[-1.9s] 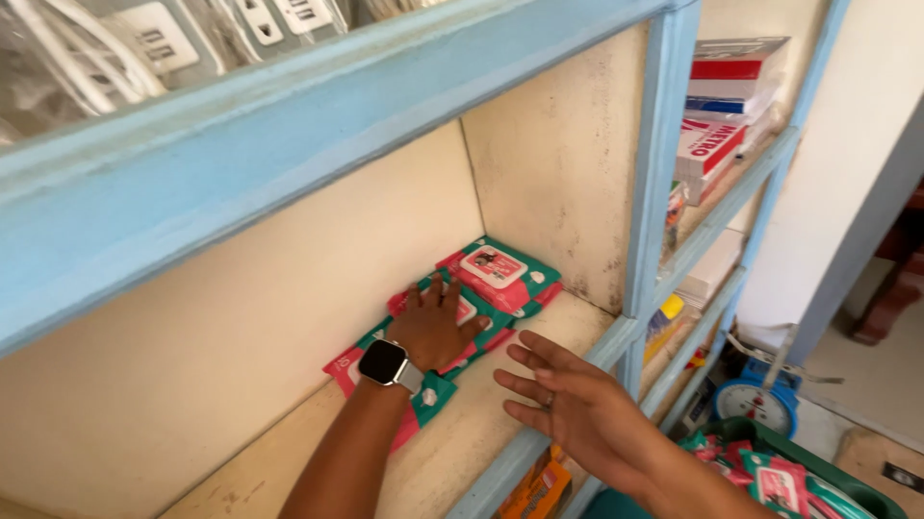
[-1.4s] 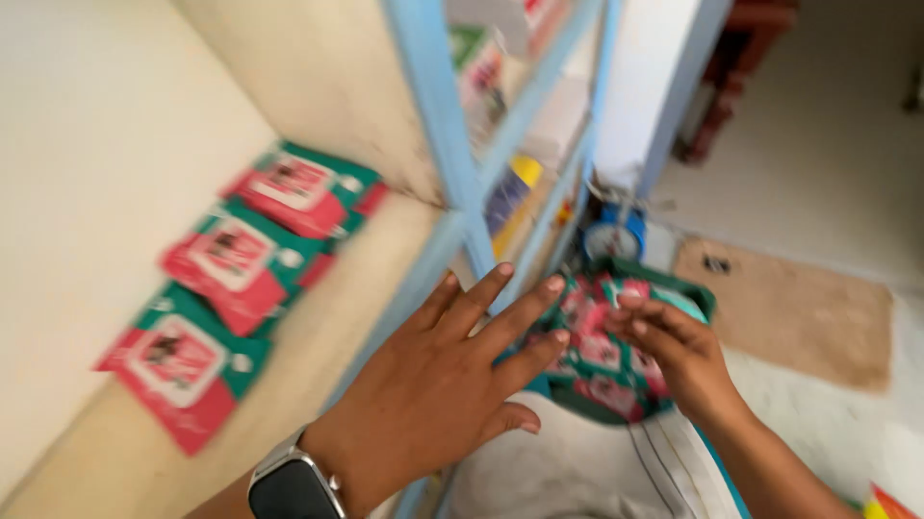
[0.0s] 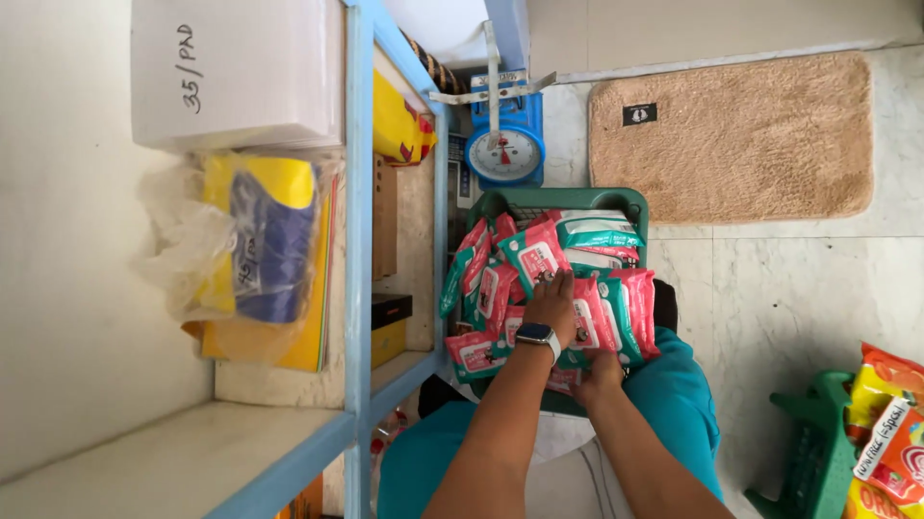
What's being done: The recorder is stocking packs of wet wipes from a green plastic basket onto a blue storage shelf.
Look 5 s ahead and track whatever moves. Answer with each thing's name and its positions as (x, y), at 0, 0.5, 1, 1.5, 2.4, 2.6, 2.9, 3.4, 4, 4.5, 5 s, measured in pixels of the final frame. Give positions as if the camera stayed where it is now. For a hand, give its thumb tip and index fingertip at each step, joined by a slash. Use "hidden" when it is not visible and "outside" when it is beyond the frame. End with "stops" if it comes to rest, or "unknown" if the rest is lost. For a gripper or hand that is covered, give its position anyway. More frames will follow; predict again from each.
pink and teal wet wipes pack: hidden (567, 327) (516, 422) outside outside outside outside outside outside outside outside
left hand: (576, 327)/(567, 272) (555, 349)/(547, 315) (494, 508)/(466, 476) outside outside outside outside outside outside outside unknown
right hand: (585, 350)/(582, 343) (589, 335)/(592, 330) (570, 385)/(557, 361) outside/(451, 497) outside outside outside outside outside outside outside

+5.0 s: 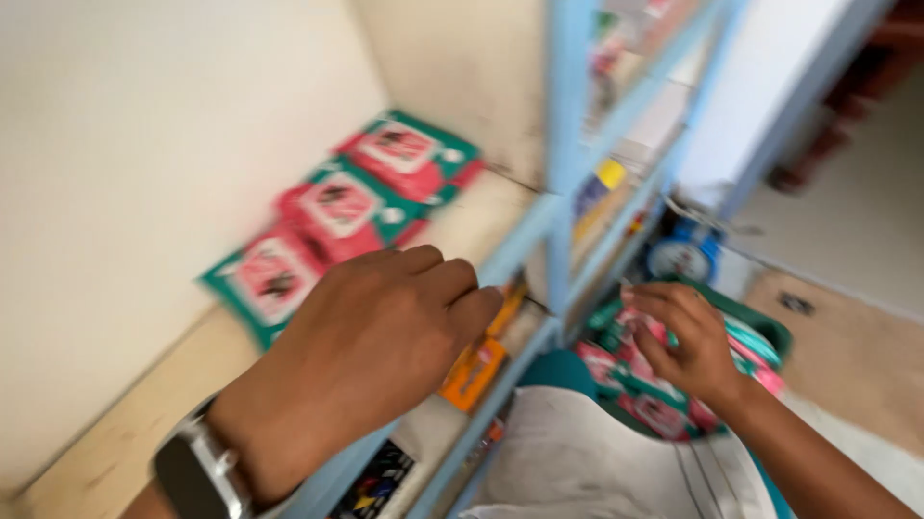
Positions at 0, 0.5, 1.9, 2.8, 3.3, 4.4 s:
pink and teal wet wipes pack: hidden hidden (691, 327) (700, 350) (633, 253) (432, 120)
left hand: (452, 335)/(474, 312) (786, 331)/(784, 330) (701, 348)/(699, 331) (702, 356)/(746, 323) (568, 262)/(623, 221) (458, 178)/(448, 122)
right hand: (637, 327)/(629, 300) (720, 363)/(713, 357) (689, 374)/(692, 375) (701, 363)/(696, 354) (697, 307)/(682, 275) (487, 152)/(475, 137)

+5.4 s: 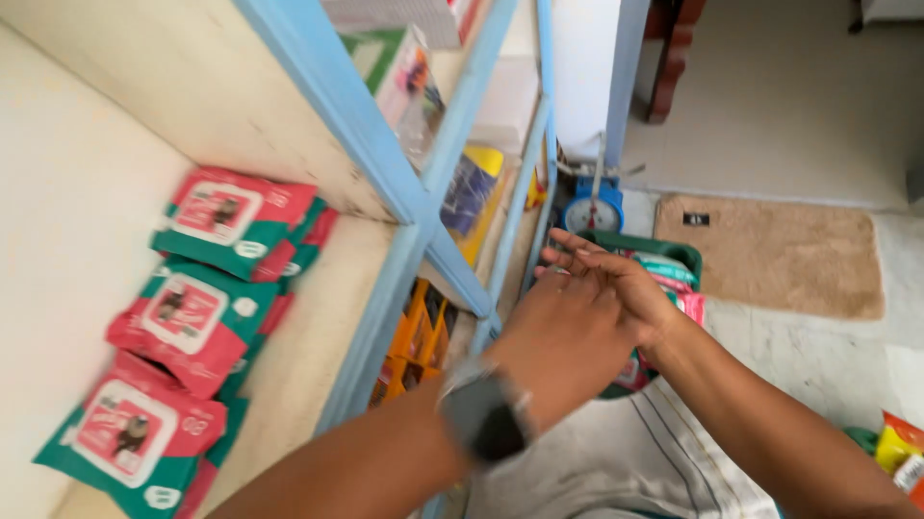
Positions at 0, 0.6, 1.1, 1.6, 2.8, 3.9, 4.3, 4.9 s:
pink and teal wet wipes pack: hidden (565, 297) (565, 297) (586, 319) (632, 335) (211, 281) (219, 277) (186, 284)
left hand: (620, 339)/(605, 320) (572, 347)/(567, 346) (577, 335)/(571, 323) (596, 312)/(594, 312) (634, 260)/(622, 253) (195, 282)/(174, 268) (206, 277)/(184, 260) (137, 328)/(99, 247)
right hand: (583, 252)/(552, 235) (636, 342)/(623, 349) (612, 335)/(604, 334) (598, 350)/(611, 321) (679, 363)/(652, 318) (237, 302)/(228, 298) (263, 328)/(257, 283) (527, 238)/(496, 229)

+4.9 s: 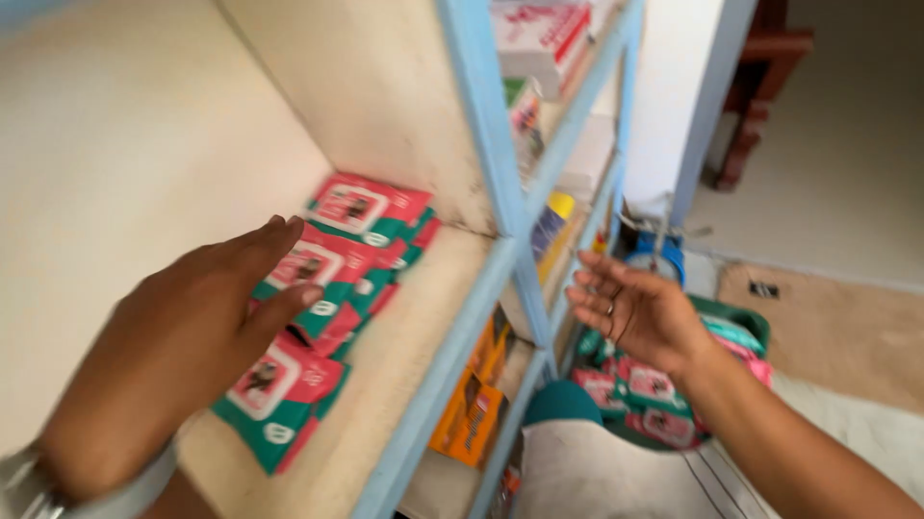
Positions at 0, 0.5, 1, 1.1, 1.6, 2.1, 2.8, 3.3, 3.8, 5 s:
pink and teal wet wipes pack: (655, 387) (655, 387) (655, 387) (655, 386) (664, 389) (658, 364) (783, 330) (526, 336) (275, 365) (294, 358)
left hand: (307, 288)/(286, 223) (694, 319)/(686, 308) (649, 395)/(647, 381) (651, 396)/(648, 380) (658, 374)/(648, 361) (657, 357)/(665, 351) (734, 331)/(780, 285) (437, 365)/(468, 286) (216, 387)/(234, 340) (309, 373)/(277, 312)
right hand: (613, 271)/(582, 261) (695, 359)/(680, 353) (690, 407)/(678, 407) (686, 400)/(675, 400) (684, 391)/(676, 388) (656, 387)/(675, 364) (820, 356)/(774, 329) (583, 376)/(558, 324) (321, 400)/(304, 382) (327, 480)/(325, 469)

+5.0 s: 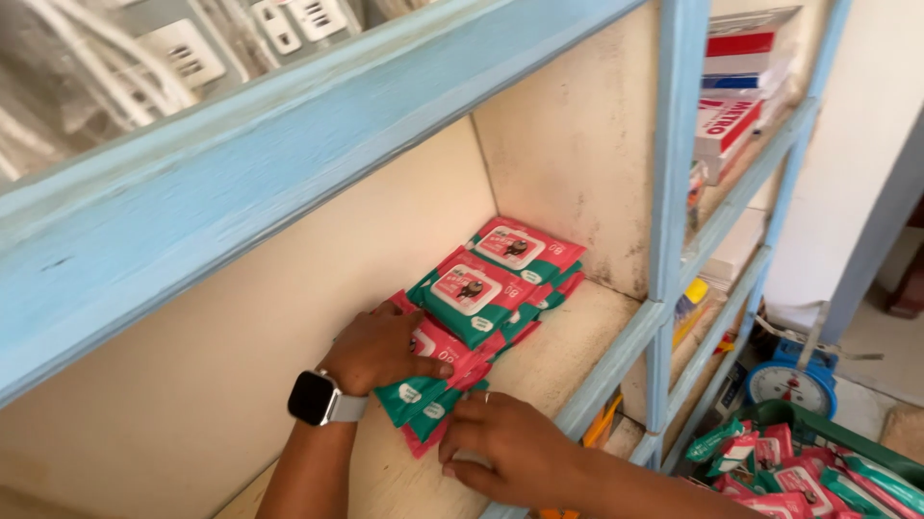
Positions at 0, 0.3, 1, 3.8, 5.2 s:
pink and teal wet wipes pack: (429, 363) (430, 366) (410, 330) stops
pink and teal wet wipes pack: hidden hidden hidden (866, 355) (524, 216)
left hand: (448, 376)/(427, 320) (452, 370)/(433, 310) outside (784, 331)/(853, 295) (507, 257)/(513, 249)
right hand: (452, 474)/(452, 463) (608, 503)/(612, 487) outside (857, 402)/(829, 362) (585, 270)/(537, 235)

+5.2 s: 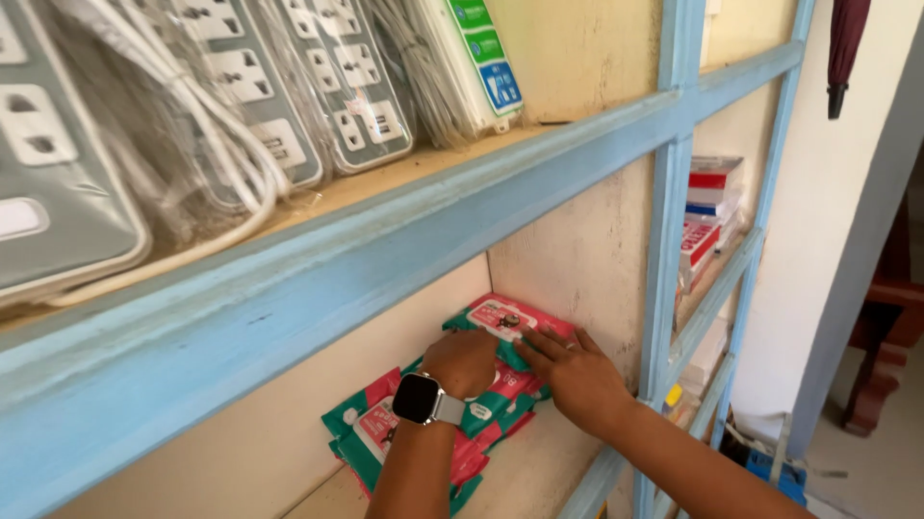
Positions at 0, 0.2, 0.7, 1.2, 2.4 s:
left hand: (489, 362)/(495, 354) (494, 364)/(496, 355) (493, 366)/(495, 352) outside outside
right hand: (563, 381)/(519, 342) (559, 383)/(528, 346) (576, 416)/(549, 368) outside/(758, 504) outside

